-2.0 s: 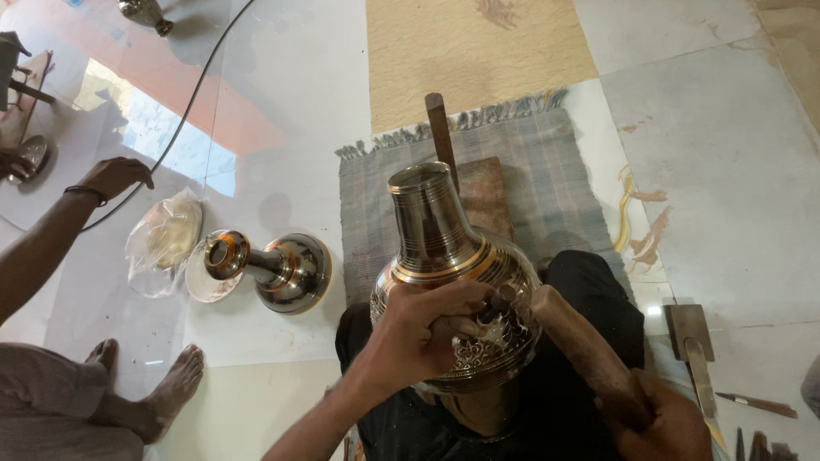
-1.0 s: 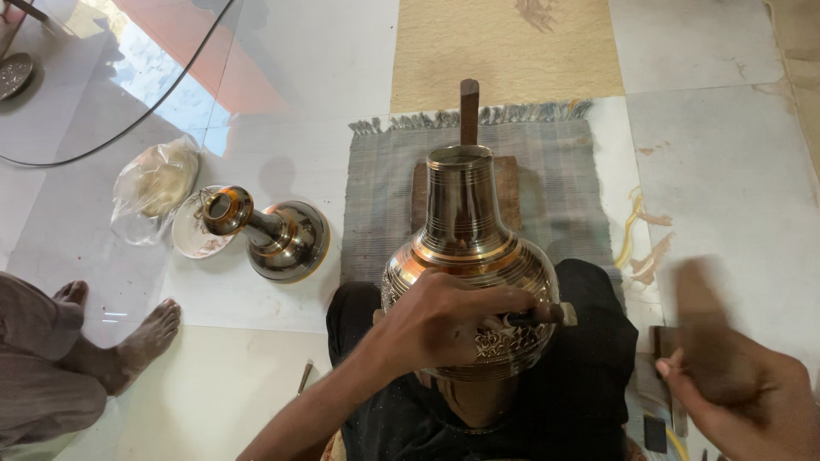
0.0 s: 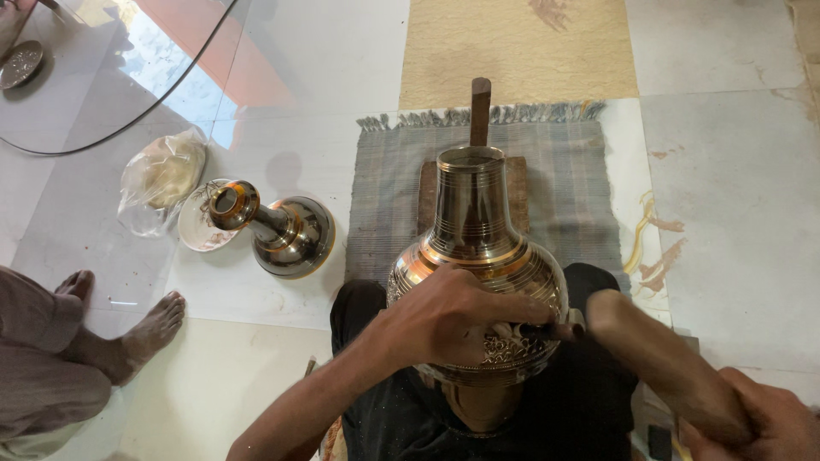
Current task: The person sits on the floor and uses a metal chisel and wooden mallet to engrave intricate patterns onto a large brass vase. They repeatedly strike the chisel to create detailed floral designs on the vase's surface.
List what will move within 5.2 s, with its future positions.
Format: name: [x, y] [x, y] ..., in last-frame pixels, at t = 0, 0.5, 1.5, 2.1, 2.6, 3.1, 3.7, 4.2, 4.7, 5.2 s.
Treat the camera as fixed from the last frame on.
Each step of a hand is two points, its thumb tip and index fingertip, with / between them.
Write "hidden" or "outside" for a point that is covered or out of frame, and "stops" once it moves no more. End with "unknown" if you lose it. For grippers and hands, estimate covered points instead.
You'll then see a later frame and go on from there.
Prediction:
wooden mallet stick: [673, 371] [651, 391] [736, 333] [636, 325] [581, 270] [566, 286] [572, 289] [542, 273] [564, 292] [597, 288]
metal engraving chisel: [543, 332] [543, 337] [554, 310] [496, 302] [501, 304] hidden hidden hidden hidden [516, 306]
left hand: [500, 350]/[560, 318] [497, 344]/[561, 321] [499, 335]/[549, 296] [503, 320]/[499, 285] [478, 315]/[497, 286] [472, 328]/[488, 287] [472, 329]/[489, 293] [470, 327]/[494, 285] [479, 333]/[504, 296] [483, 314]/[521, 283]
right hand: [678, 423]/[690, 391] [664, 410]/[676, 374] [674, 378]/[689, 368] [607, 384]/[628, 369] [619, 331]/[623, 287] [649, 341]/[658, 310] [642, 348]/[637, 307] [634, 335]/[646, 311] [653, 351]/[655, 315] [659, 353]/[666, 309]

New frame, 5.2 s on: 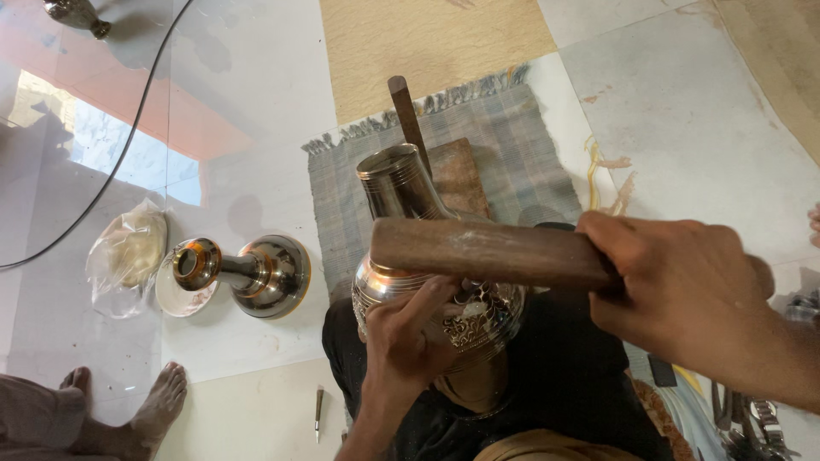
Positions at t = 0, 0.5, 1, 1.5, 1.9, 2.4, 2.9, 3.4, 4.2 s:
wooden mallet stick: [532, 256] [528, 201] [557, 229] [606, 261] [643, 276] [610, 295] [666, 307] [694, 327] [652, 326]
metal engraving chisel: [459, 293] [469, 277] [480, 277] [490, 285] [495, 285] [496, 289] [502, 294] [509, 302] [521, 297]
left hand: [432, 308]/[456, 270] [427, 295]/[457, 260] [436, 291]/[477, 258] [434, 288]/[489, 267] [440, 293]/[489, 274] [447, 298]/[502, 277] [453, 302]/[511, 280] [458, 301]/[516, 286] [472, 298]/[529, 287]
right hand: [599, 303]/[596, 259] [576, 268]/[580, 247] [561, 295]/[571, 280] [623, 320]/[622, 300] [625, 332]/[623, 302] [640, 351]/[638, 318] [634, 355]/[646, 331] [640, 369]/[642, 338] [627, 366]/[639, 346]

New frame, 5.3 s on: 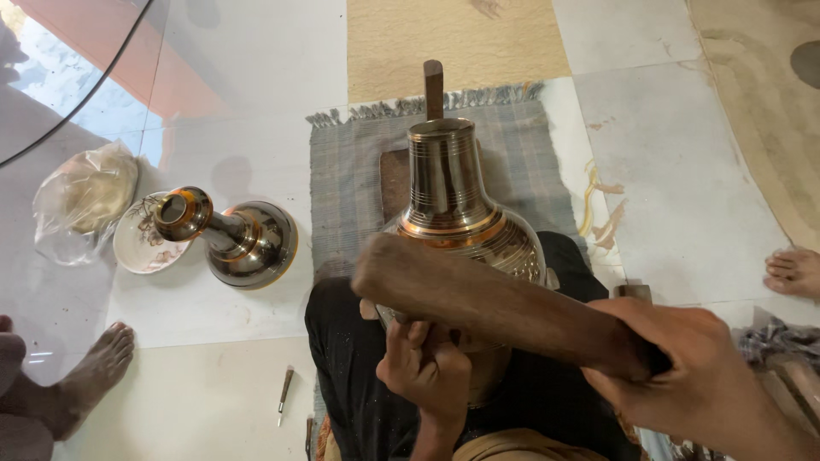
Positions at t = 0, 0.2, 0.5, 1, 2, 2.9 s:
wooden mallet stick: [519, 314] [479, 318] [424, 335] [451, 331] [414, 336] [473, 300]
left hand: [430, 328]/[423, 301] [443, 329]/[419, 302] [466, 331]/[453, 321] [476, 335]/[456, 314] [472, 348]/[446, 306] [440, 331]/[443, 296]
right hand: [593, 373]/[585, 309] [603, 366]/[562, 293] [594, 359]/[555, 301] [579, 345]/[547, 294] [583, 338]/[563, 298] [622, 326]/[593, 274]

